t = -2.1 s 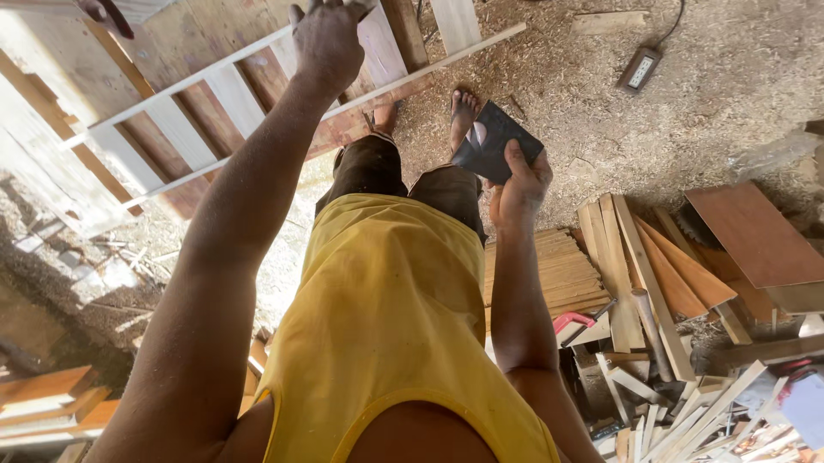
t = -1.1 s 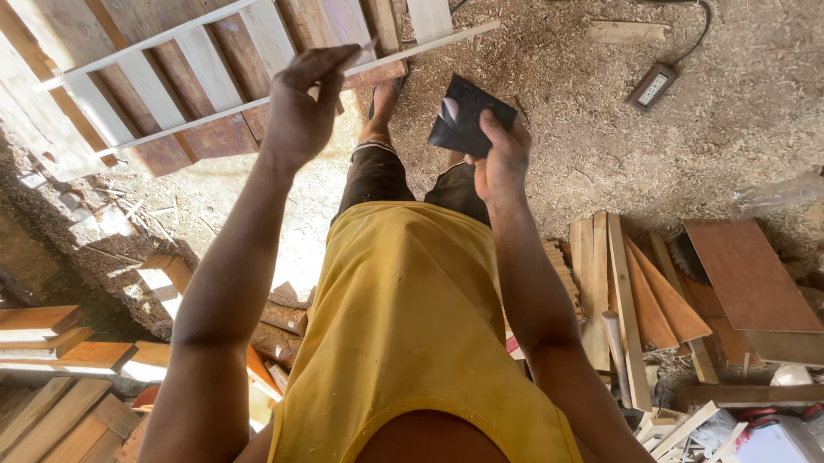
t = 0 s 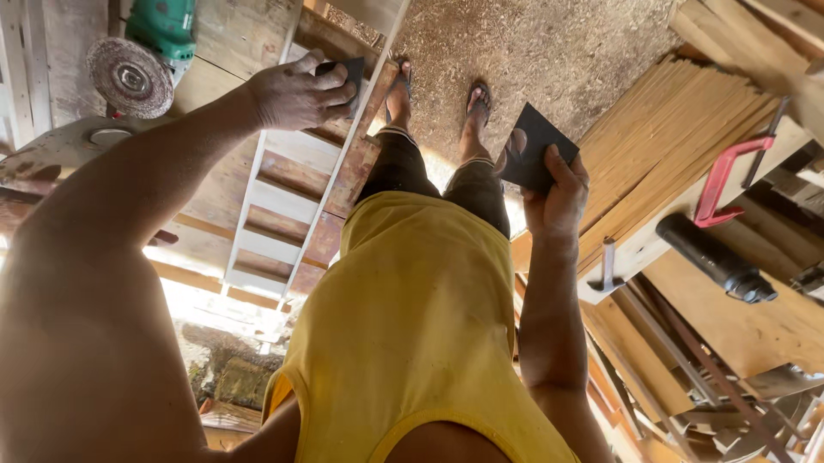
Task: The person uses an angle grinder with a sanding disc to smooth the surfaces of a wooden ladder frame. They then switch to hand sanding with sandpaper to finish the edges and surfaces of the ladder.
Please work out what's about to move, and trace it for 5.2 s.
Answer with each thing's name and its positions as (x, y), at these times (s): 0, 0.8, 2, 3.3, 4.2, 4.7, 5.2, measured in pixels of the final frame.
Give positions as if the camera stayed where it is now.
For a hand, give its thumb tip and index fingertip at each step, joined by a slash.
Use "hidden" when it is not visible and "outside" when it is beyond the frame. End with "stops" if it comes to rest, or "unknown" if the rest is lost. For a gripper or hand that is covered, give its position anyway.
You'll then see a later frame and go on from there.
dark metal scraper with a blob of pink putty: (536, 150) (544, 157) (644, 69) (354, 53) (318, 255) (334, 300) (366, 261)
blue-black metal scraper with a putty-smeared corner: (340, 85) (297, 52) (394, 177) (325, 210) (328, 310) (363, 388) (383, 306)
left hand: (326, 101)/(340, 92) (271, 73)/(292, 71) (395, 183)/(386, 167) (340, 222)/(323, 211) (367, 305)/(328, 302) (406, 373)/(364, 395) (416, 315)/(385, 317)
right hand: (555, 145)/(549, 140) (568, 159)/(561, 153) (691, 51)/(673, 30) (352, 24)/(342, 23) (308, 264)/(303, 246) (322, 307)/(321, 297) (353, 258)/(350, 254)

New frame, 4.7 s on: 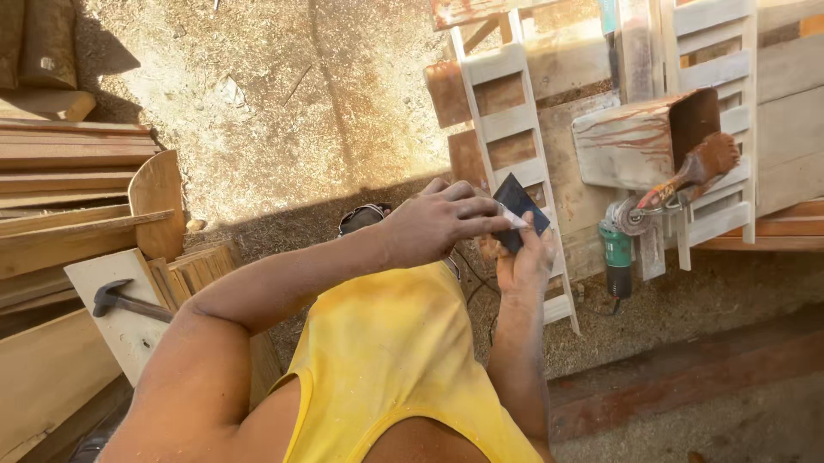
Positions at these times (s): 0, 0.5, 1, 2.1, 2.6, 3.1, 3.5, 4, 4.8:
dark metal scraper with a blob of pink putty: (520, 212) (553, 293) (566, 434) outside outside outside outside outside outside
blue-black metal scraper with a putty-smeared corner: (506, 219) (504, 257) (574, 363) outside outside outside outside outside outside
bundle of pale wooden ladder frames: hidden hidden hidden hidden hidden (644, 436) (644, 436) outside outside
left hand: (458, 237)/(507, 221) (464, 260)/(504, 257) (589, 332)/(587, 352) outside outside outside outside outside outside
right hand: (534, 210)/(527, 204) (573, 300)/(560, 284) (585, 446)/(575, 426) outside outside outside outside outside outside

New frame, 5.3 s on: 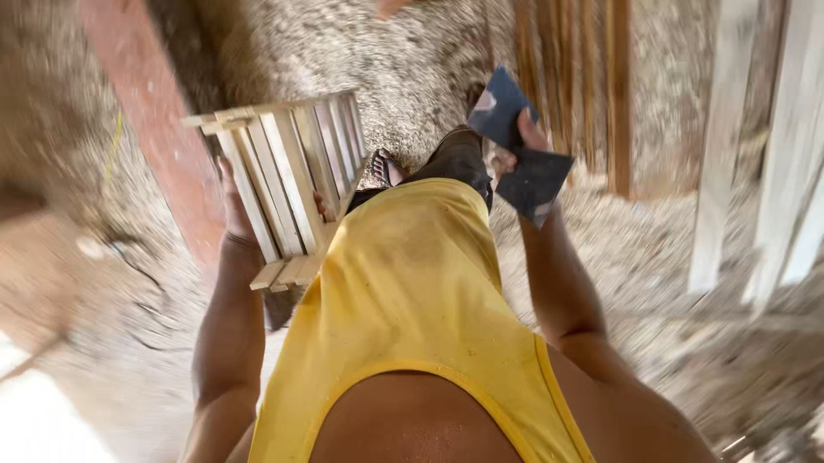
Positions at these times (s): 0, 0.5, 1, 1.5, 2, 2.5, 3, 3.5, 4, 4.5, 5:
dark metal scraper with a blob of pink putty: (502, 111) (289, 33) outside outside outside outside outside outside outside outside outside
blue-black metal scraper with a putty-smeared corner: (534, 184) (374, 52) outside outside outside outside outside outside outside outside outside
bundle of pale wooden ladder frames: (283, 186) (3, 333) outside outside outside outside outside hidden hidden hidden hidden
left hand: (211, 161)/(293, 155) outside/(12, 286) outside outside outside outside outside outside outside outside unknown
right hand: (526, 125)/(502, 121) (297, 15)/(330, 57) outside outside outside outside outside outside outside outside outside

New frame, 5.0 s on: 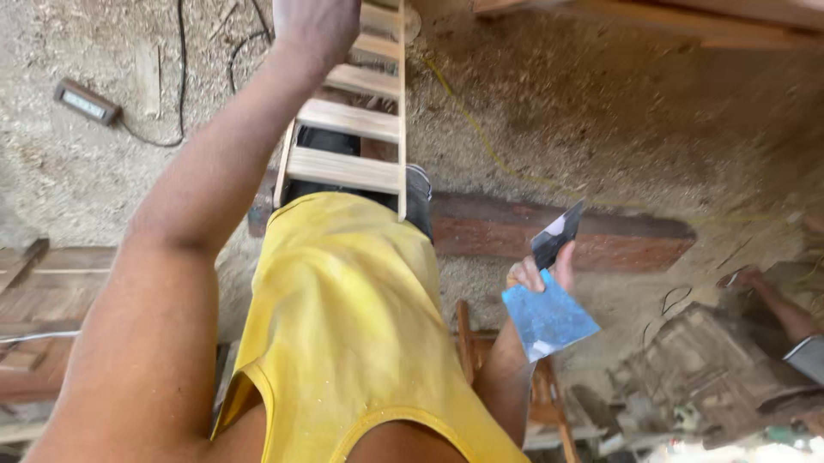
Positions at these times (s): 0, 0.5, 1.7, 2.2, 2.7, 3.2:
dark metal scraper with a blob of pink putty: (556, 235) (548, 234) (530, 235) (516, 229) (475, 168) (444, 136)
blue-black metal scraper with a putty-smeared corner: (548, 316) (542, 315) (527, 314) (516, 305) (486, 248) (430, 201)
pale wooden ladder frame: (348, 118) (358, 163) (363, 171) stops
pale wooden ladder frame: hidden (374, 80) (371, 159) hidden hidden hidden
pale wooden ladder frame: hidden hidden (363, 84) (349, 101) (358, 115) (358, 115)
right hand: (569, 247)/(552, 239) (566, 246)/(552, 231) (549, 249)/(532, 242) (535, 241)/(518, 230) (501, 186)/(474, 176) (473, 152)/(447, 152)

